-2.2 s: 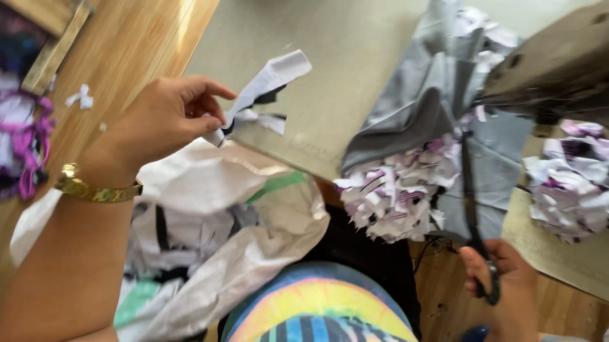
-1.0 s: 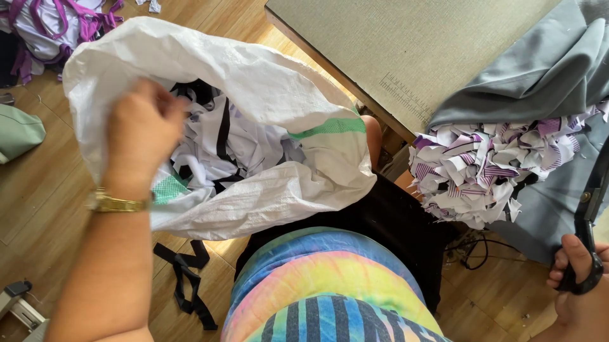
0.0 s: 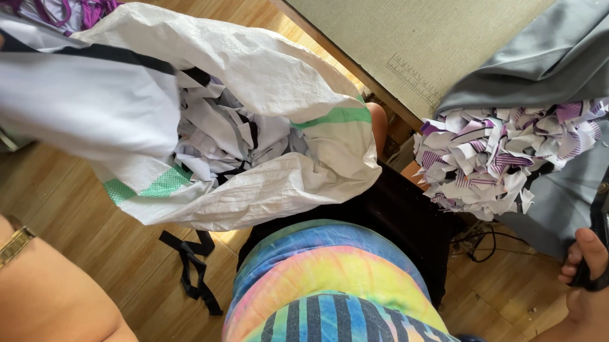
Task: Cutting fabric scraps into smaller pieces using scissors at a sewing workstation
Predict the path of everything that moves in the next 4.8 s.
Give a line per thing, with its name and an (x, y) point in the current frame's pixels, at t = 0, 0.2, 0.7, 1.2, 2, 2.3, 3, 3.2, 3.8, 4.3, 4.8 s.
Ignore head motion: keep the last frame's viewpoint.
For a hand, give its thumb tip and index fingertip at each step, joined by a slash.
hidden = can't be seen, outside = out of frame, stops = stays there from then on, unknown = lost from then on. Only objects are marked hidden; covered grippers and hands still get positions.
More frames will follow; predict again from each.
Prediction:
black scissors: (599, 223) (596, 227) (596, 225) (594, 229) (596, 210) (596, 211) (598, 215) (598, 231) (421, 162) (398, 136) (395, 127)
purple, black and white patterned fabric scrap: hidden hidden hidden (193, 111) (312, 17) outside outside outside outside outside (361, 4)
large white fabric scrap with black edge: (130, 112) (142, 117) hidden hidden hidden hidden hidden hidden hidden hidden hidden
right hand: (585, 233)/(583, 255) (585, 233)/(580, 254) (579, 236)/(577, 260) (579, 238)/(575, 262) (571, 232)/(577, 250) (566, 232)/(572, 251) (561, 236)/(570, 251) (544, 260)/(555, 267) (421, 199)/(415, 207) (391, 164)/(395, 175) (382, 154)/(397, 168)

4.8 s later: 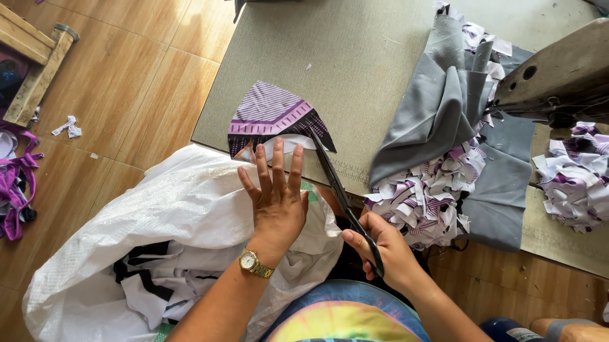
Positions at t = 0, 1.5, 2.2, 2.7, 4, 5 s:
black scissors: (344, 204) (352, 170) (339, 205) (329, 196) (333, 150) (356, 218)
purple, black and white patterned fabric scrap: (276, 122) (274, 118) (274, 120) (275, 119) (270, 121) (289, 129)
bunch of cut purple patterned strips: hidden hidden (339, 130) (339, 130) (332, 114) (333, 119)
left hand: (306, 194)/(299, 148) (307, 192)/(299, 144) (303, 195)/(291, 146) (303, 194)/(291, 147) (301, 195)/(292, 147) (284, 188)/(275, 171)
right hand: (344, 232)/(361, 237) (352, 191)/(357, 209) (337, 230)/(345, 239) (326, 221)/(338, 232) (324, 163)/(335, 184) (362, 249)/(369, 254)

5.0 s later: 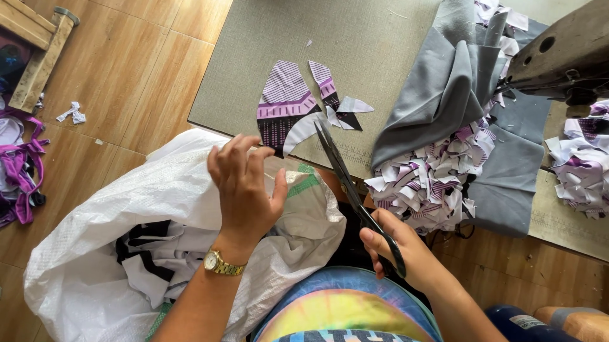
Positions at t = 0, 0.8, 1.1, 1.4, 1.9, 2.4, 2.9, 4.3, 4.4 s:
black scissors: (357, 201) (344, 193) (343, 191) (341, 183) (332, 167) (322, 151) (328, 126) (330, 173) (326, 167)
left hand: (283, 170)/(273, 152) (299, 173)/(304, 147) (301, 175)/(304, 143) (301, 176)/(304, 140) (300, 177)/(304, 140) (299, 178)/(303, 140) (301, 175)/(304, 138) (291, 142)/(267, 104) (291, 142)/(268, 104)
right hand: (362, 232)/(369, 238) (343, 226)/(356, 227) (339, 220)/(350, 226) (337, 212)/(350, 221) (326, 193)/(343, 207) (314, 175)/(335, 189) (321, 151)/(340, 166) (328, 203)/(344, 212) (323, 197)/(341, 206)

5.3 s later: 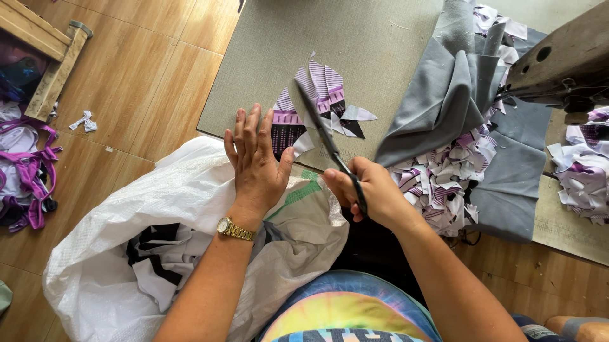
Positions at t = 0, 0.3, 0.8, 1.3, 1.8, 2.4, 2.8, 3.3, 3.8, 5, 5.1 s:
black scissors: (331, 150) (355, 172) (344, 204) (336, 192) (325, 173) (308, 153) (350, 156) (341, 205) (337, 193) (329, 166) (330, 167)
left hand: (293, 149)/(272, 112) (293, 147)/(274, 116) (291, 147)/(268, 112) (294, 146)/(268, 112) (297, 149)/(268, 114) (296, 151)/(267, 114) (287, 147)/(271, 119) (289, 149)/(274, 126) stops
right hand: (326, 173)/(343, 187) (360, 198)/(368, 214) (351, 238)/(366, 238) (334, 221)/(351, 228) (323, 203)/(342, 210) (307, 186)/(333, 195) (351, 186)/(364, 201) (346, 234)/(363, 235) (337, 223)/(354, 230) (326, 194)/(350, 199) (327, 195)/(352, 198)

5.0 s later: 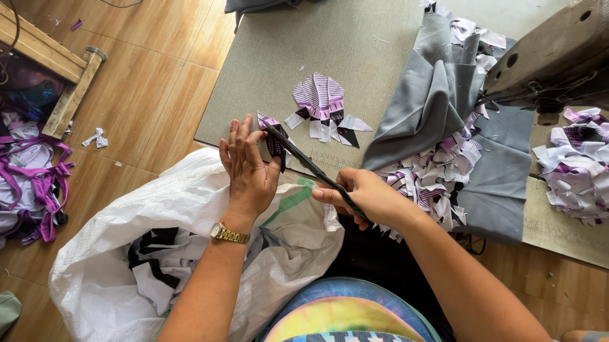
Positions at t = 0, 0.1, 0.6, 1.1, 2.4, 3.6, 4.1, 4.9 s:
black scissors: (316, 171) (317, 171) (327, 153) (400, 193) (576, 279) hidden hidden hidden
white woven sack with green stripe: (190, 247) (190, 247) (190, 247) (190, 247) (190, 247) (223, 253) (224, 262) (219, 254)
purple, black and white patterned fabric scrap: (273, 141) (273, 142) (271, 145) (296, 129) hidden hidden hidden hidden
bunch of cut purple patterned strips: (324, 106) (324, 106) (324, 106) (324, 107) outside hidden hidden hidden
left hand: (279, 160)/(265, 137) (278, 161)/(265, 138) (275, 163)/(265, 137) (303, 142)/(287, 110) (553, 220)/(592, 188) (193, 315)/(205, 314) outside (168, 264)/(166, 254)
right hand: (313, 197)/(338, 203) (314, 198)/(340, 202) (327, 185)/(351, 190) (408, 222)/(416, 233) (569, 316)/(567, 322) (481, 211)/(489, 191) (235, 244)/(223, 254) (279, 239)/(262, 244)

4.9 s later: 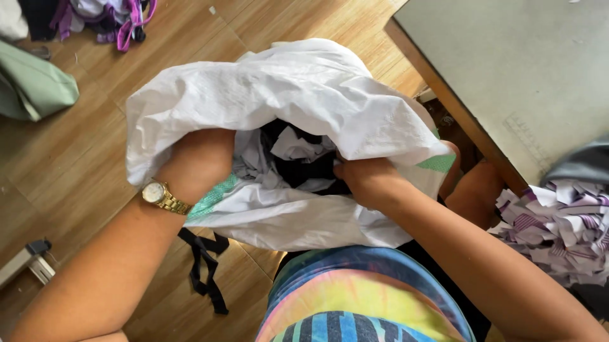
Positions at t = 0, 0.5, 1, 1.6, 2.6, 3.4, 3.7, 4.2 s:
white woven sack with green stripe: (285, 152) (307, 148) (252, 140) (313, 187) (320, 170) (331, 166) stops
left hand: (252, 133)/(252, 122) (301, 249)/(306, 214) (205, 262)/(218, 275) (324, 203)/(361, 202) (363, 180)/(389, 176) (346, 177)/(353, 176) (317, 203)/(312, 205) (379, 179)/(379, 180)
right hand: (353, 174)/(332, 169) (347, 245)/(344, 197) (365, 178)/(359, 177) (415, 268)/(415, 274) (430, 279)/(432, 301) (454, 275)/(430, 276) (464, 272)/(436, 274) (471, 270)/(449, 275)

